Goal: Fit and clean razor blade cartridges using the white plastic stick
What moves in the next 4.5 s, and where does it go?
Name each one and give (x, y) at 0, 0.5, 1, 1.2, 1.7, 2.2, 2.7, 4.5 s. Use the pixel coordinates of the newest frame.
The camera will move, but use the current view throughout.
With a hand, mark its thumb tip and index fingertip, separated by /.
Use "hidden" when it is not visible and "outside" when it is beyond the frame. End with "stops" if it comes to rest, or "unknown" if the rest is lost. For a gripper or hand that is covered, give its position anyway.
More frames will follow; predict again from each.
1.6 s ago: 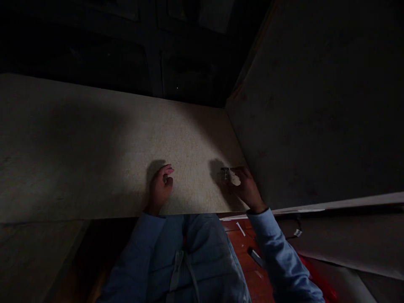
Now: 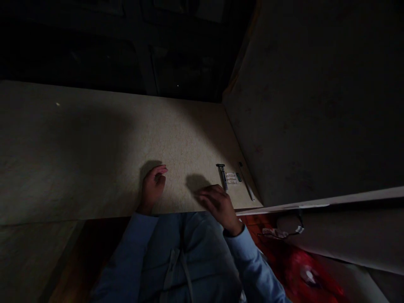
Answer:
right hand: (203, 195)/(200, 194) (192, 193)/(189, 195) (192, 193)/(190, 194) (191, 193)/(189, 194) (191, 193)/(189, 194) (192, 192)/(189, 195) (191, 192)/(187, 194) (236, 182)/(232, 172)

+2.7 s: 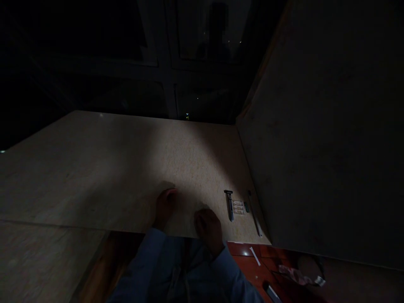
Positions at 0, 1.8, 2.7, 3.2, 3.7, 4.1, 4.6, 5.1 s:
clear plastic cartridge tray: (238, 207) (238, 207) (240, 207) (242, 207) (187, 200) hidden hidden hidden
small razor blade cartridge: (246, 207) hidden hidden hidden (209, 212) hidden hidden hidden
left hand: (174, 195)/(176, 192) (175, 195)/(179, 193) (235, 209)/(240, 197) (240, 212)/(244, 199) (188, 205)/(186, 192) (179, 208)/(178, 195) stops
right hand: (199, 217)/(194, 217) (245, 210)/(242, 199) (249, 203)/(247, 195) (251, 213)/(252, 207) (200, 213)/(203, 207) (182, 207)/(186, 203) (181, 205)/(186, 203) unknown

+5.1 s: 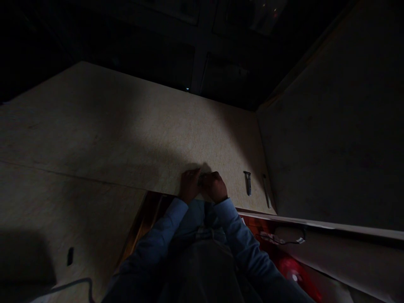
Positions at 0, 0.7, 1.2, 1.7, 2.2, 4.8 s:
razor with dark and silver handle: (248, 183) (248, 183) (248, 183) (248, 183) (248, 183) (212, 167)
clear plastic cartridge tray: hidden (202, 176) (202, 175) (200, 176) (197, 174) (163, 163)
small razor blade cartridge: hidden hidden (203, 176) (200, 177) (197, 175) (163, 165)
white plastic stick with dark brush tip: (266, 191) (266, 191) (266, 191) (266, 191) (266, 191) (233, 183)
left hand: (200, 182)/(201, 169) (199, 181)/(202, 170) (200, 181)/(201, 169) (201, 179)/(201, 168) (199, 177)/(192, 163) (209, 174)/(210, 170)

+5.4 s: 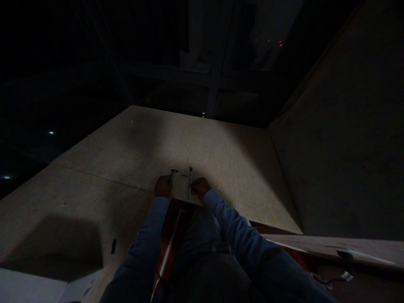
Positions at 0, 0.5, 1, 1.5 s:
left hand: (170, 179)/(171, 179) (174, 176)/(174, 173) (182, 180)/(180, 172) (183, 181)/(183, 182)
right hand: (188, 187)/(191, 188) (192, 187)/(190, 189) (196, 196)/(192, 197) (202, 202)/(198, 200)

